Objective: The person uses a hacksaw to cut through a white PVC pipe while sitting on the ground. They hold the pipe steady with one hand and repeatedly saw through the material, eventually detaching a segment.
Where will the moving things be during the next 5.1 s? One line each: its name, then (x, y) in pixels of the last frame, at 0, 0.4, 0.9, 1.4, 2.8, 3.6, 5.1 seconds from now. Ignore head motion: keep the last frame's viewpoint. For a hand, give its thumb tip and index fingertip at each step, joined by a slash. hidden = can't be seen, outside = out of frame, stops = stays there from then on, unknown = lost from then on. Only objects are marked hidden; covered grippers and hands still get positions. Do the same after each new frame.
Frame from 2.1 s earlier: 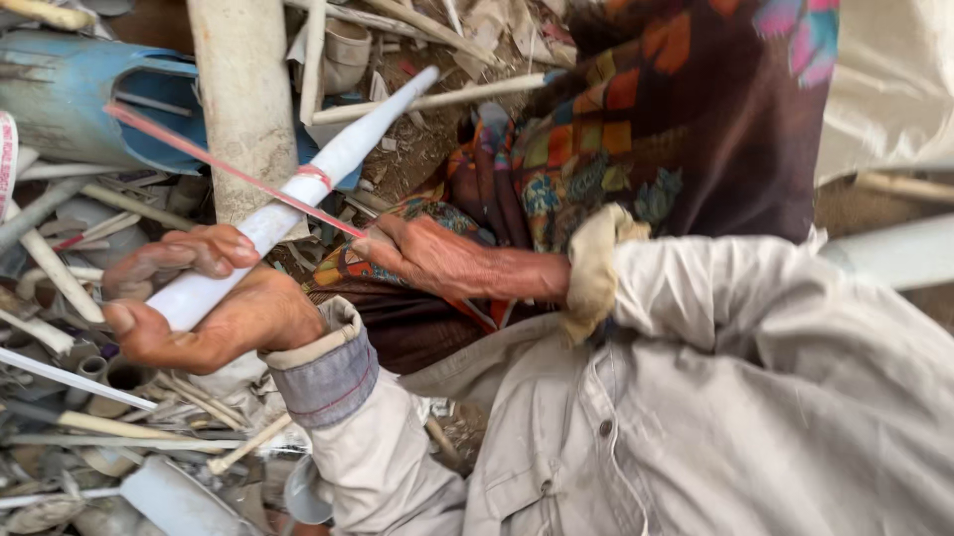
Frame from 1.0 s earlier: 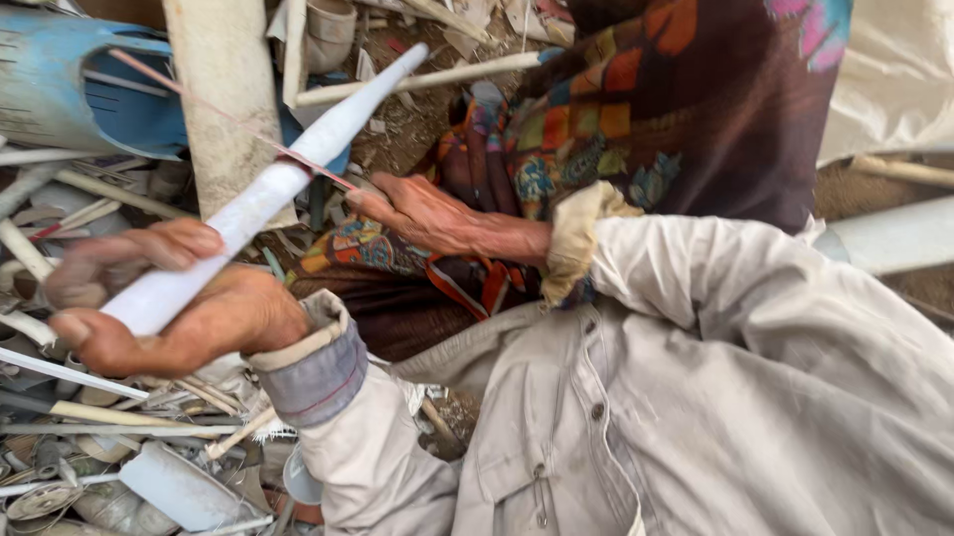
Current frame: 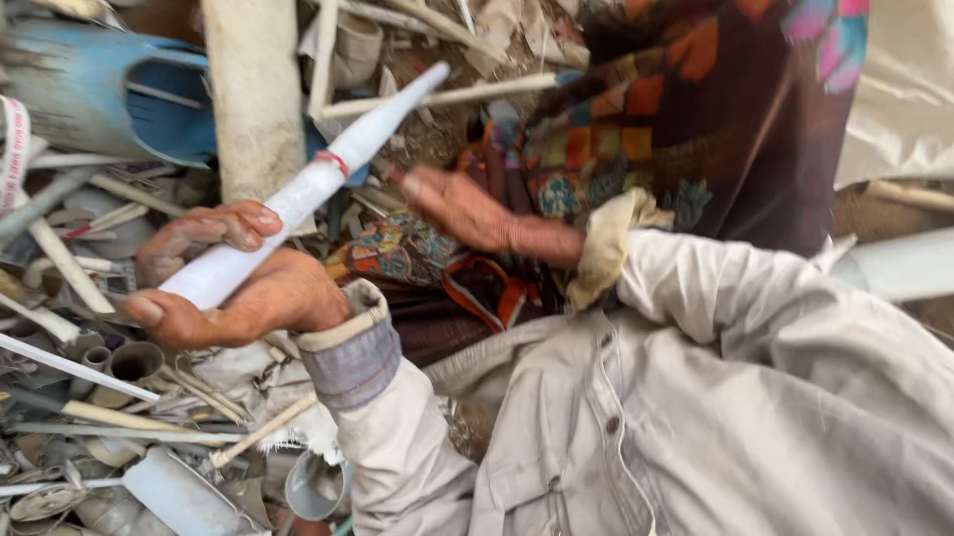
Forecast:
white PVC pipe with red band: (306, 191) (289, 185) (317, 182) (324, 207) (355, 230) (358, 232) (383, 214)
red hacksaw blade with wooden handle: (380, 171) (295, 146) (410, 135) (318, 181) (399, 176) (393, 187) (428, 223)
left hand: (118, 310)/(201, 235) (84, 348)/(184, 267) (169, 312)/(243, 232) (170, 368)/(241, 275) (239, 357)/(259, 325) (219, 376)/(261, 333) (303, 347)/(338, 316)
right hand: (411, 179)/(415, 190) (378, 198)/(398, 196) (432, 145)/(442, 164) (403, 212)/(415, 215) (421, 195)/(433, 229) (404, 199)/(429, 248) (431, 234)/(446, 293)

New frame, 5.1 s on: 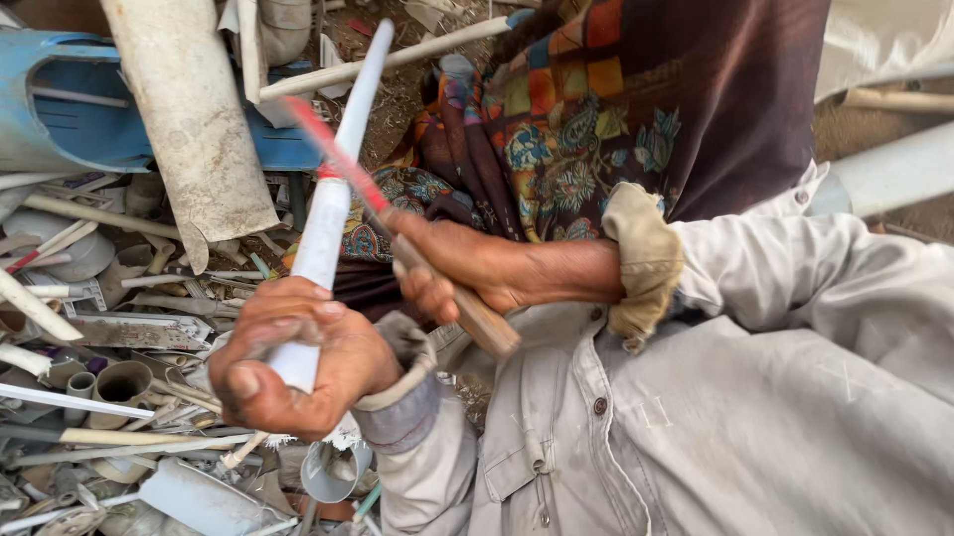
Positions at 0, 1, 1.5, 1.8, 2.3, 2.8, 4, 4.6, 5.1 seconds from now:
white PVC pipe with red band: (328, 216) (379, 248) (364, 233) (351, 282) (400, 239) (441, 148) (613, 154) (599, 159) (594, 137)
red hacksaw blade with wooden handle: (388, 216) (403, 78) (436, 98) (428, 91) (476, 78) (584, 23) (821, 52) (772, 61) (768, 47)
left hand: (256, 371)/(294, 331) (417, 262)/(332, 168) (394, 164)/(373, 164) (359, 259)/(359, 222) (484, 283)/(469, 273) (449, 205)/(369, 176) (558, 247)/(516, 186) (526, 243)/(506, 200) (523, 247)/(494, 202)
right hand: (392, 227)/(416, 288) (373, 172)/(379, 103) (411, 138)/(420, 113) (394, 116)/(399, 114) outside outside outside outside outside

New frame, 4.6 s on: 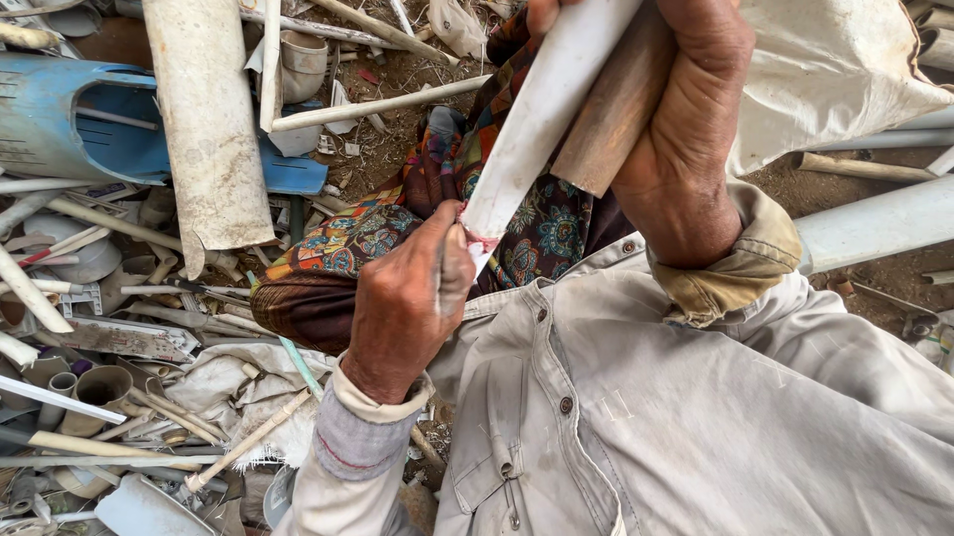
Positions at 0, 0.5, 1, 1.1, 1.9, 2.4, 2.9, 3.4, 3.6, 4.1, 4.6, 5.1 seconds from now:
white PVC pipe with red band: (514, 164) (517, 150) (528, 146) (528, 148) (492, 180) (214, 144) (40, 49) (81, 127) (66, 148) (191, 184) (173, 123) (202, 46)
red hacksaw blade with wooden handle: (623, 89) (643, 85) (646, 88) (642, 90) (596, 104) (480, 82) (352, 107) (464, 100) (460, 80) (427, 11) (444, 58) (310, 73)
left hand: (469, 238)/(451, 202) (466, 241)/(442, 204) (465, 250)/(454, 212) (464, 254)/(459, 213) (445, 207)/(439, 181) (136, 38)/(168, 51) outside/(4, 4) outside outside outside (108, 81)/(134, 85) (48, 73)/(112, 97)
right hand: outside/(602, 6) outside outside outside outside (423, 82)/(418, 62) (363, 230)/(367, 181) (490, 210)/(490, 161) (498, 199)/(494, 146) (448, 107)/(456, 73) (441, 112)/(459, 96) (334, 102)/(353, 106)

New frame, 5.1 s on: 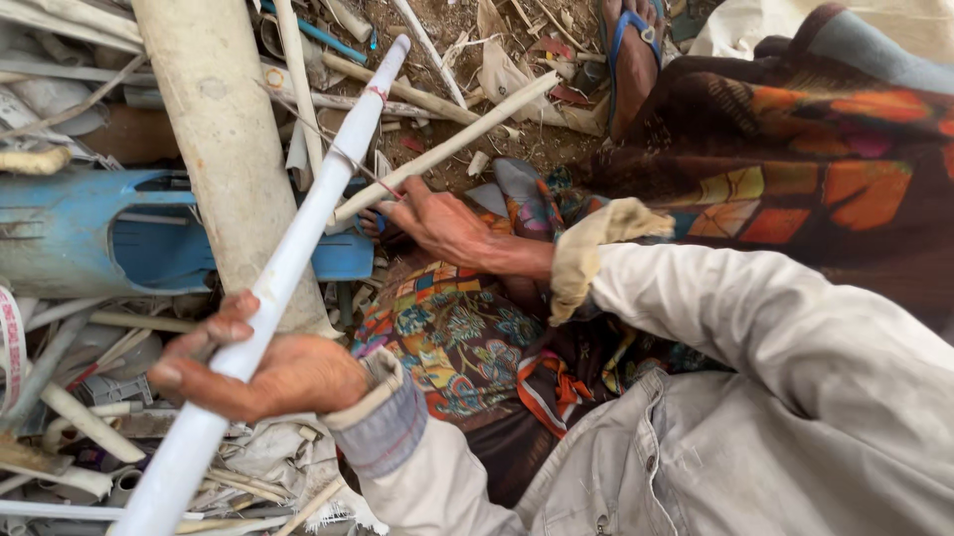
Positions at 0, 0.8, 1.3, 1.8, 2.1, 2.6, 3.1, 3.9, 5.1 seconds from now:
white PVC pipe with red band: (291, 256) (325, 193) (332, 188) (316, 166) (276, 110) (301, 155) (279, 142) (288, 151) (151, 257)
red hacksaw blade with wooden handle: (365, 173) (386, 182) (400, 153) (409, 125) (443, 115) (461, 122) (432, 115) (450, 140) (445, 121)
left hand: (155, 369)/(212, 348) (268, 208)/(293, 214) (286, 208)/(298, 213) (260, 163)/(274, 174) (211, 118)/(207, 112) (243, 193)/(226, 170) (194, 191)/(187, 176) (113, 242)/(156, 227) (155, 208)/(180, 185)
right hand: (397, 207)/(411, 196) (418, 185)/(435, 180) (429, 174)/(446, 170) (429, 162)/(440, 148) (437, 136)/(445, 147) (448, 169)/(461, 174) (464, 163)/(472, 160) (450, 185)/(457, 179) (452, 166)/(468, 158)

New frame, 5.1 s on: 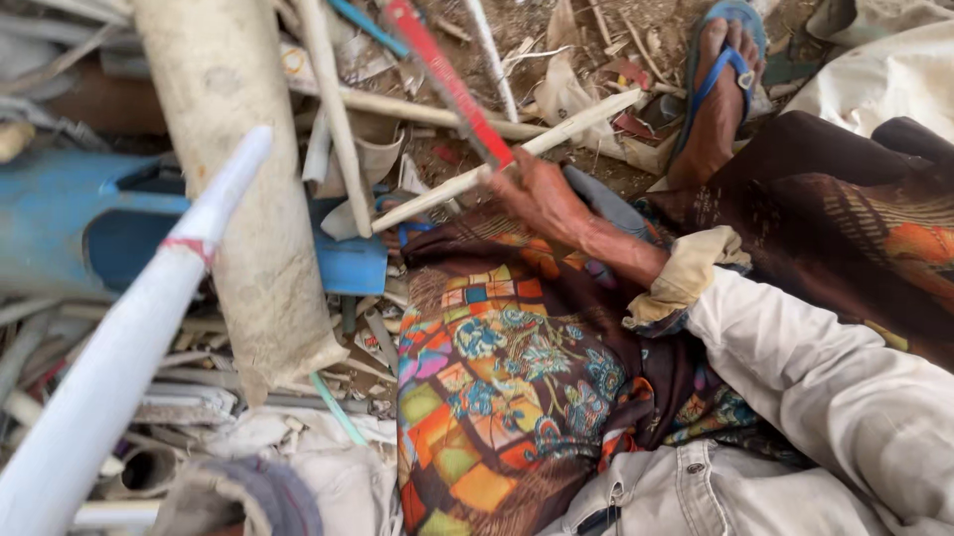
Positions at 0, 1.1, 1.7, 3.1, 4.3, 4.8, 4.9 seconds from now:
white PVC pipe with red band: (149, 313) (404, 102) (346, 249) (361, 263) (364, 304) (365, 325) (373, 323)
red hacksaw blade with wooden handle: (477, 127) (517, 128) (541, 166) (709, 115) (584, 187) (585, 172) (516, 210)
left hand: (155, 252)/(185, 215) (276, 79)/(293, 87) (158, 257)/(165, 220) (204, 275)/(233, 241) (159, 367)/(270, 305) (175, 392)/(285, 318) (179, 397)/(292, 314)
right hand: (484, 180)/(497, 169) (525, 169)/(520, 177) (523, 222)/(541, 222) (668, 142)/(665, 138) (586, 253)/(568, 242) (583, 230)/(564, 219) (555, 266)/(536, 250)

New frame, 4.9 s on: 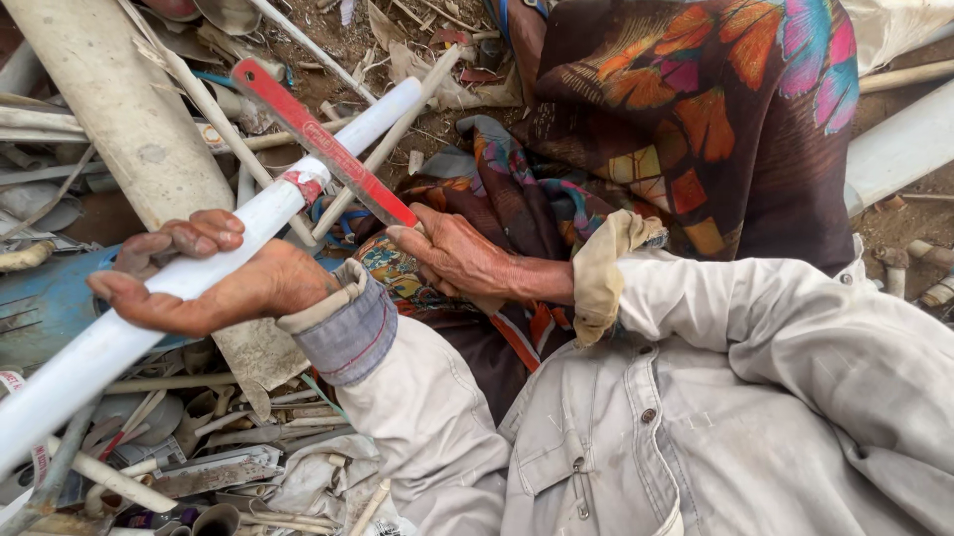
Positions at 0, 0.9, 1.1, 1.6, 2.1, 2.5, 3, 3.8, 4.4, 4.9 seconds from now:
white PVC pipe with red band: (216, 253) (214, 248) (224, 240) (210, 262) (220, 247) (215, 258) (209, 251) (215, 242) (199, 266) (200, 293)
red hacksaw blade with wooden handle: (365, 186) (443, 113) (361, 165) (450, 109) (425, 129) (422, 120) (350, 175) (459, 79) (363, 162) (412, 129)
left hand: (83, 287)/(157, 253) (73, 281)/(152, 249) (99, 259)/(172, 237) (70, 300)/(146, 273) (89, 276)/(156, 253) (69, 277)/(132, 250) (86, 252)/(131, 240) (128, 233)/(175, 226) (95, 267)/(154, 251) (104, 304)/(161, 288)
right hand: (408, 214)/(409, 214) (423, 161)/(430, 177) (396, 209)/(408, 210) (429, 162)/(441, 170) (417, 179)/(431, 181) (422, 160)/(434, 169) (383, 216)/(391, 213) (442, 93)/(448, 112) (405, 188)/(408, 195) (405, 163)/(407, 183)

